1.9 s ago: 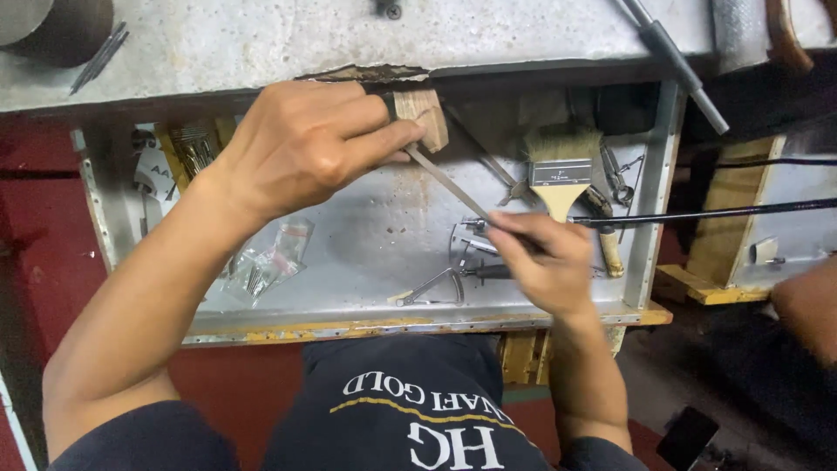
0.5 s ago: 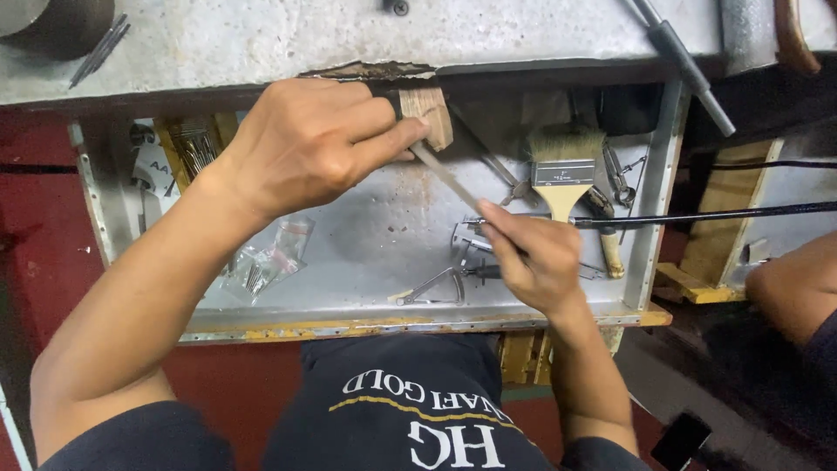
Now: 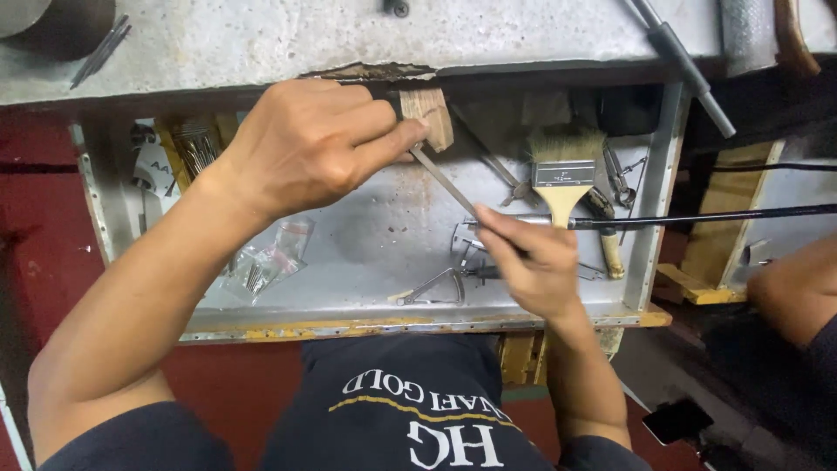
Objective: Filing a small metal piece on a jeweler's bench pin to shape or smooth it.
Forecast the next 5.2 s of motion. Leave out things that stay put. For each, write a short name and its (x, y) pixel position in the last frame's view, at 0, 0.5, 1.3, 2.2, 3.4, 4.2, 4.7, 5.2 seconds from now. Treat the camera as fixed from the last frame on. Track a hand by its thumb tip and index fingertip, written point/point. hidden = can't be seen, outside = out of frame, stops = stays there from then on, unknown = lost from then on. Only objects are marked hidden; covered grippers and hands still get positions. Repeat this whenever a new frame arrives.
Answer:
flat metal hand file with orange handle: (458, 195) (465, 192) (461, 194) (492, 200) (478, 199) (465, 194) (470, 199) (468, 190)
left hand: (418, 117)/(385, 136) (416, 123)/(407, 134) (395, 121)/(394, 139) (425, 154)/(361, 156) (417, 141)/(409, 127) (418, 136)/(407, 128) (416, 138)/(408, 130) (407, 124)/(407, 130)
right hand: (481, 234)/(485, 212) (490, 224)/(491, 207) (484, 230)/(487, 209) (520, 251)/(528, 236) (524, 231)/(510, 232) (498, 222)/(491, 219) (502, 237)/(500, 230) (500, 223)/(494, 219)

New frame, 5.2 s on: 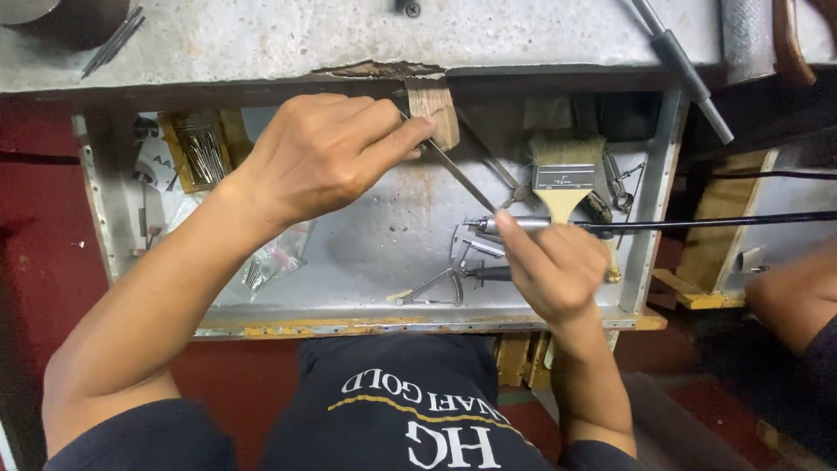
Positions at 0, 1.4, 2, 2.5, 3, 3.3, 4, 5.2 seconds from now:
flat metal hand file with orange handle: (473, 190) (454, 177) (490, 203) (464, 184) (484, 198) (468, 199) (483, 200) (466, 194)
left hand: (417, 122)/(417, 128) (406, 113)/(423, 126) (414, 115)/(414, 127) (404, 110)/(420, 127) (404, 109)/(422, 125) (403, 111)/(423, 126) (425, 127)/(412, 131) (421, 139)/(439, 126)
right hand: (505, 223)/(499, 219) (479, 211)/(481, 200) (520, 246)/(527, 233) (504, 211)/(489, 207) (532, 232)/(512, 232) (495, 247)/(499, 227) (523, 234)/(513, 228) (489, 229)/(494, 213)

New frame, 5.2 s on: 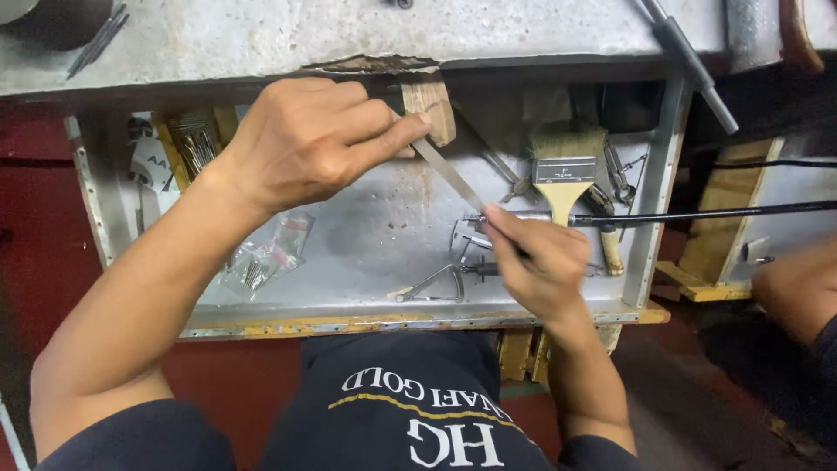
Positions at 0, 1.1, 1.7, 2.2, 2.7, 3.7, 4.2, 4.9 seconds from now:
flat metal hand file with orange handle: (463, 188) (464, 187) (465, 196) (452, 183) (445, 170) (467, 199) (448, 172) (452, 179)
left hand: (414, 134)/(432, 120) (411, 123)/(416, 127) (414, 118)/(410, 127) (402, 118)/(420, 123) (411, 116)/(415, 129) (424, 123)/(399, 139) (418, 121)/(411, 132) (419, 118)/(413, 130)
right hand: (487, 224)/(492, 208) (487, 221)/(492, 207) (489, 240)/(492, 228) (475, 222)/(480, 203) (470, 203)/(470, 190) (500, 247)/(500, 228) (469, 208)/(475, 197) (474, 217)/(478, 201)

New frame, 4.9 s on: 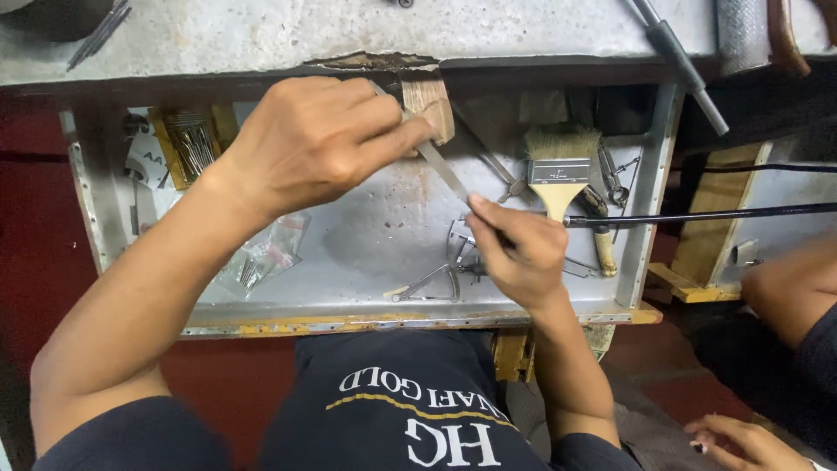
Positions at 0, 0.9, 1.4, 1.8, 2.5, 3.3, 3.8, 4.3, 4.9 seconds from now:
flat metal hand file with orange handle: (450, 179) (476, 192) (451, 188) (453, 177) (458, 190) (468, 207) (452, 182) (482, 197) (445, 182)
left hand: (420, 118)/(413, 130) (410, 116)/(409, 126) (410, 137)/(406, 129) (410, 137)/(410, 130) (411, 131)/(417, 122) (406, 122)/(414, 130) (427, 136)/(407, 130) (416, 124)/(414, 126) (414, 120)/(412, 126)
right hand: (471, 217)/(476, 202) (509, 224)/(500, 225) (467, 217)/(465, 203) (487, 209)/(476, 207) (490, 230)/(481, 224) (497, 254)/(500, 233) (465, 217)/(472, 197) (523, 228)/(511, 228) (461, 217)/(468, 202)

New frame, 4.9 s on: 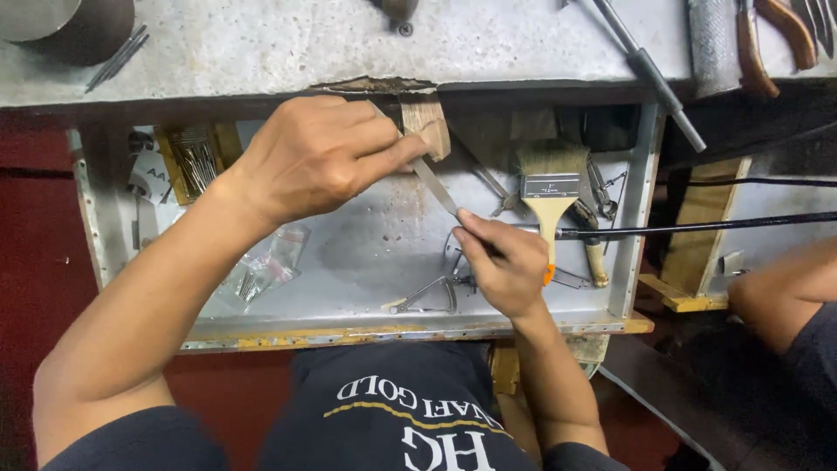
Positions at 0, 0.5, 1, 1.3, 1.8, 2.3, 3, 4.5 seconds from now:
flat metal hand file with orange handle: (443, 196) (467, 216) (452, 215) (444, 187) (477, 206) (477, 205) (456, 198) (468, 218)
left hand: (416, 139)/(414, 143) (416, 140)/(408, 148) (416, 135)/(402, 148) (411, 137)/(410, 146) (416, 139)/(410, 151) (425, 143)/(384, 161) (391, 118)/(428, 132) (403, 129)/(400, 145)
right hand: (460, 231)/(466, 216) (501, 251)/(495, 249) (468, 255)/(470, 233) (462, 214)/(465, 203) (518, 229)/(502, 229) (518, 223)/(498, 227) (476, 226)/(482, 217) (494, 256)/(492, 235)

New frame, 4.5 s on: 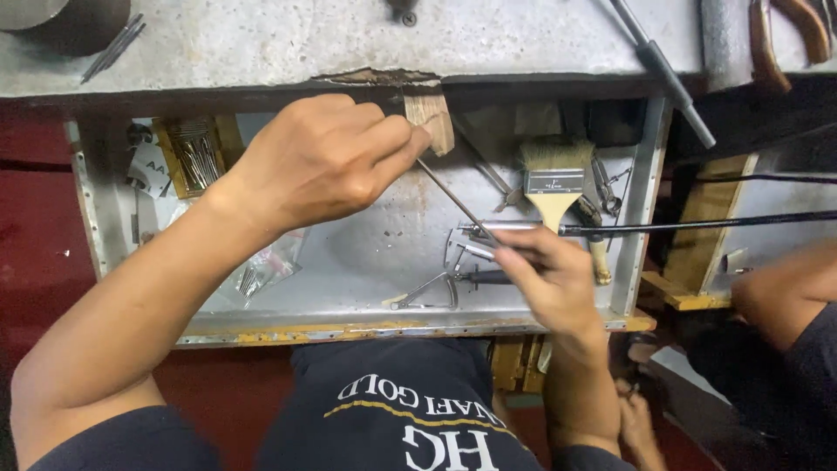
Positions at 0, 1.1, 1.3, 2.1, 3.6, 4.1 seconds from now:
flat metal hand file with orange handle: (471, 216) (452, 193) (478, 207) (469, 206) (445, 190) (467, 212)
left hand: (406, 125)/(402, 142) (414, 117)/(402, 141) (418, 118)/(393, 143) (424, 133)/(383, 154) (406, 128)/(417, 137) (414, 129)/(405, 139)
right hand: (497, 254)/(496, 234) (466, 224)/(472, 209) (517, 232)/(505, 234) (499, 251)/(502, 236) (465, 228)/(472, 212) (499, 261)/(501, 241)

